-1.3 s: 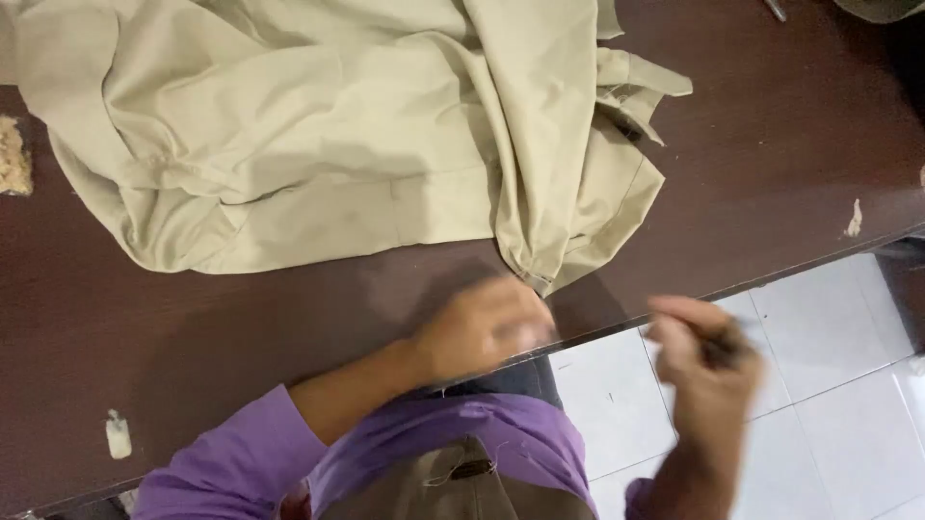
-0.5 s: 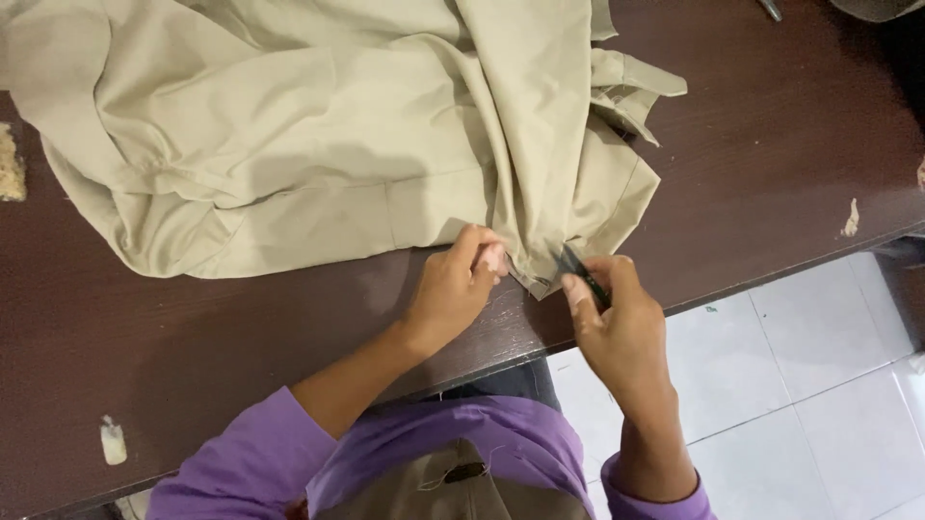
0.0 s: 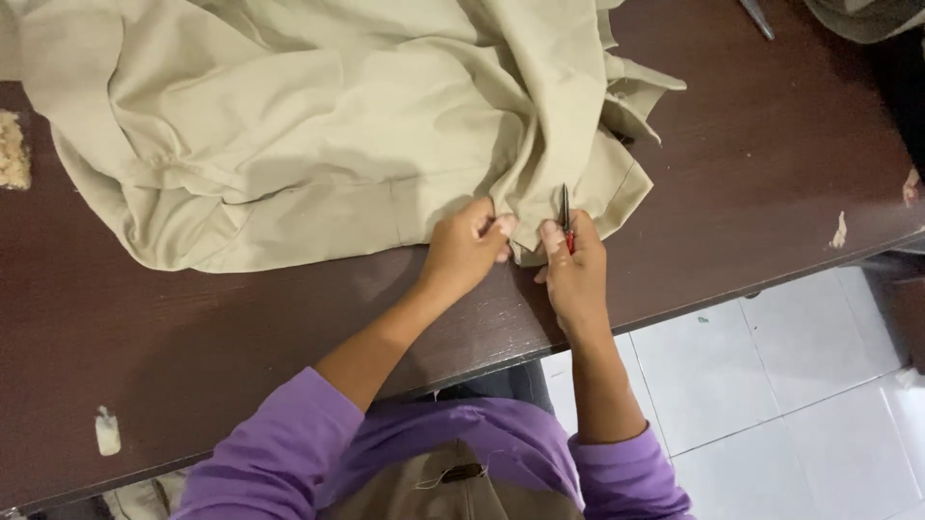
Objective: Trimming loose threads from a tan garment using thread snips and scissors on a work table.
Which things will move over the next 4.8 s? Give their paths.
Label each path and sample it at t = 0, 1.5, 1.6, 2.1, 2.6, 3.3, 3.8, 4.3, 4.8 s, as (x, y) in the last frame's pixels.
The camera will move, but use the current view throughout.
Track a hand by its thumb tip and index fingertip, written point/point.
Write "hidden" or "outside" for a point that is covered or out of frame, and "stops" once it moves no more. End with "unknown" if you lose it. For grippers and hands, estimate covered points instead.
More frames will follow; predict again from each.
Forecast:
tan shirt: (361, 118) (341, 114) (339, 113) (341, 112) (343, 113) (340, 108) (342, 105) (348, 102) (355, 93)
black and red thread snips: (567, 221) (529, 257) (530, 256) (526, 259) (519, 273) (548, 264) (578, 225) (579, 235) (585, 239)
left hand: (511, 221)/(510, 230) (500, 223)/(511, 210) (500, 223)/(510, 211) (503, 221)/(514, 211) (498, 215)/(507, 202) (511, 231)/(517, 211) (552, 366)/(596, 342) unknown
right hand: (551, 219)/(545, 226) (517, 272)/(541, 258) (519, 267)/(540, 255) (511, 259)/(519, 251) (495, 276)/(522, 267) (528, 263)/(547, 233) (542, 217)/(542, 221) (548, 219)/(547, 220) (555, 227)/(552, 232)

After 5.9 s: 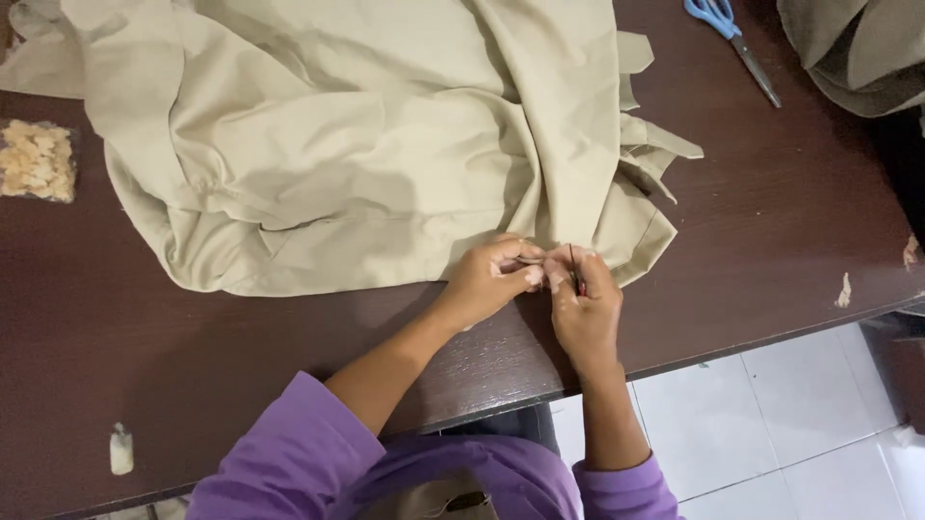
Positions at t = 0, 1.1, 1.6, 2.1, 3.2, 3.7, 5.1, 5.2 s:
black and red thread snips: (577, 274) (598, 296) (606, 310) (598, 277) (595, 345) (578, 320) (593, 305) (587, 307)
left hand: (540, 270)/(543, 252) (529, 270)/(546, 259) (528, 271)/(546, 273) (551, 289)/(556, 272) (550, 294)/(557, 285) (552, 293)/(560, 287) (536, 276)/(527, 259) (530, 273)/(516, 259)
right hand: (551, 261)/(552, 256) (552, 292)/(561, 281) (562, 303)/(570, 297) (569, 273)/(575, 268) (571, 347)/(573, 335) (563, 324)/(581, 315) (570, 295)/(578, 249) (562, 296)/(566, 260)

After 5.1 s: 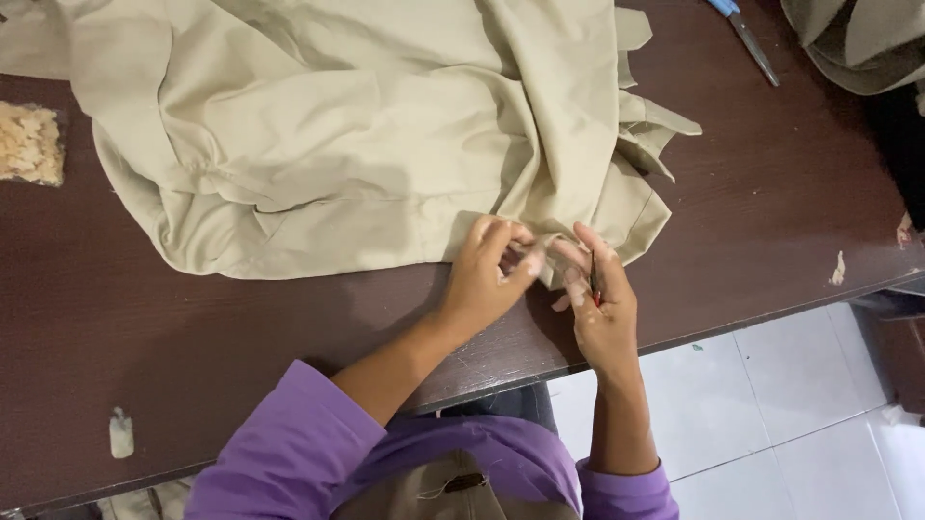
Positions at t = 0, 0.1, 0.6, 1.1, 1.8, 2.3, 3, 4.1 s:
black and red thread snips: (594, 280) (588, 283) (579, 323) (613, 299) (589, 271) (586, 286) (550, 274) (641, 299)
left hand: (536, 254)/(527, 236) (531, 250)/(516, 236) (501, 254)/(499, 247) (492, 256)/(500, 222) (517, 236)/(521, 230) (525, 250)/(529, 233) (525, 250)/(530, 235) (507, 242)/(507, 235)
right hand: (571, 271)/(579, 225) (563, 272)/(567, 235) (562, 316)/(543, 295) (589, 269)/(583, 259) (557, 261)/(554, 247) (551, 278)/(550, 275) (533, 281)/(554, 267) (592, 296)/(595, 297)

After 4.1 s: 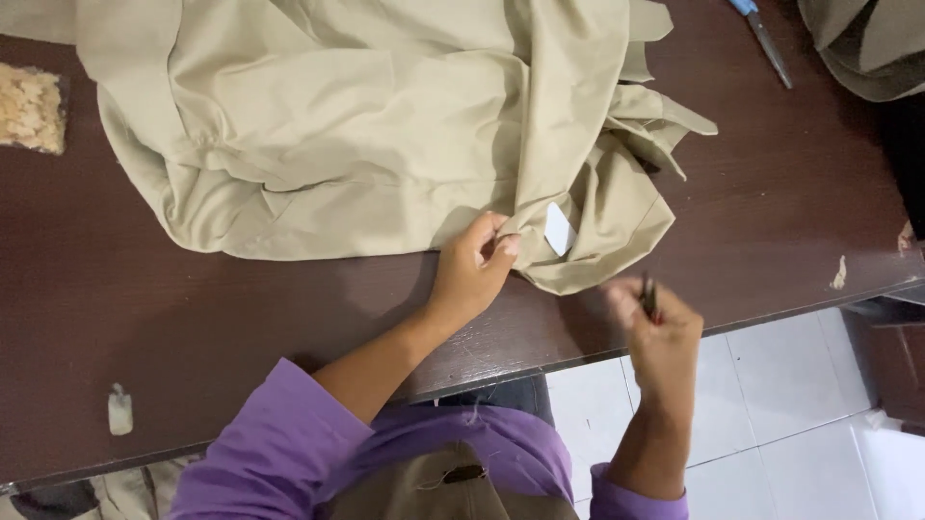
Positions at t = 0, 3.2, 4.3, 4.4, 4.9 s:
tan shirt: (390, 123) (453, 173) (513, 175) (509, 163) (499, 162)
black and red thread snips: (647, 298) (567, 177) (406, 186) (424, 178) (440, 290)
left hand: (516, 235)/(516, 229) (382, 308)/(376, 233) (206, 142)/(216, 128) (240, 144)/(254, 133) (285, 228)/(311, 238)
right hand: (599, 292)/(601, 294) (580, 187)/(574, 143) (395, 191)/(391, 166) (402, 180)/(398, 174) (411, 300)/(418, 322)

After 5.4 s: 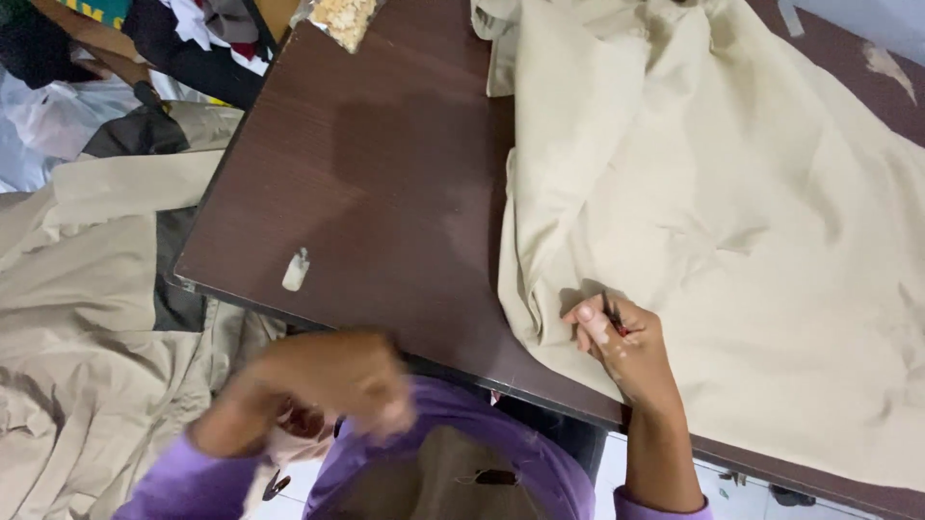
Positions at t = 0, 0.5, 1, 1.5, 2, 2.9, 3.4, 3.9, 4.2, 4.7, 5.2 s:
tan shirt: (701, 231) (701, 231) (726, 202) (748, 229) (722, 263) (704, 189) (882, 52) (766, 176) (745, 182) (723, 210) (719, 209)
black and red thread snips: (614, 318) (721, 87) (569, 147) (723, 159) outside outside outside (880, 250) (795, 269) (808, 332) (770, 345)
left hand: (409, 395)/(393, 412) (529, 66)/(505, 33) (552, 101)/(557, 84) (550, 153)/(552, 148) (517, 68)/(519, 76) outside outside (521, 200)/(516, 205) (500, 192)/(524, 190) (482, 211)/(511, 211) (519, 254)/(527, 260)
right hand: (579, 307)/(565, 326) (656, 93)/(650, 94) (567, 151)/(573, 132) (691, 154)/(672, 154) outside outside unknown

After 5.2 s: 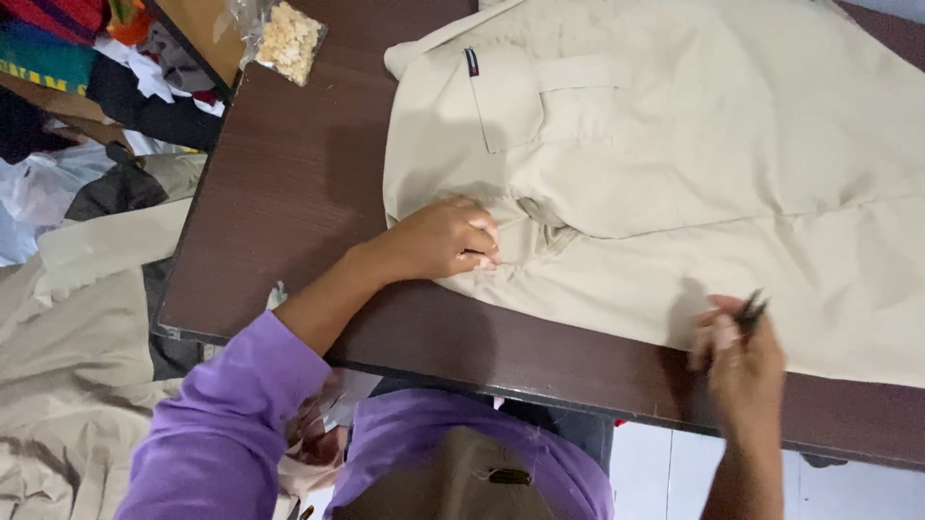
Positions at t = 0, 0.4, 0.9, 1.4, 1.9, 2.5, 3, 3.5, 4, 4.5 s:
tan shirt: (665, 188) (638, 183) (638, 178) (641, 179) (635, 181) (642, 191) (647, 192) (637, 194) (636, 185) (625, 187)
black and red thread snips: (749, 313) (638, 289) (509, 261) (538, 268) (528, 288) (551, 285) (572, 288) (555, 279) (486, 205) (441, 217)
left hand: (485, 258)/(494, 263) (487, 243)/(493, 244) (477, 276)/(479, 248) (486, 260)/(488, 257) (482, 242)/(486, 241) (422, 268)/(433, 246) (418, 229)/(419, 223) (392, 205)/(400, 213) (408, 133)/(418, 149) (416, 149)/(426, 159)
right hand: (723, 317)/(715, 300) (583, 302)/(570, 271) (499, 272)/(501, 255) (508, 278)/(504, 279) (523, 303)/(522, 261) (537, 288)/(538, 258) (549, 281)/(543, 261) (530, 277)/(529, 260) (479, 206)/(476, 168) (449, 221)/(447, 224)

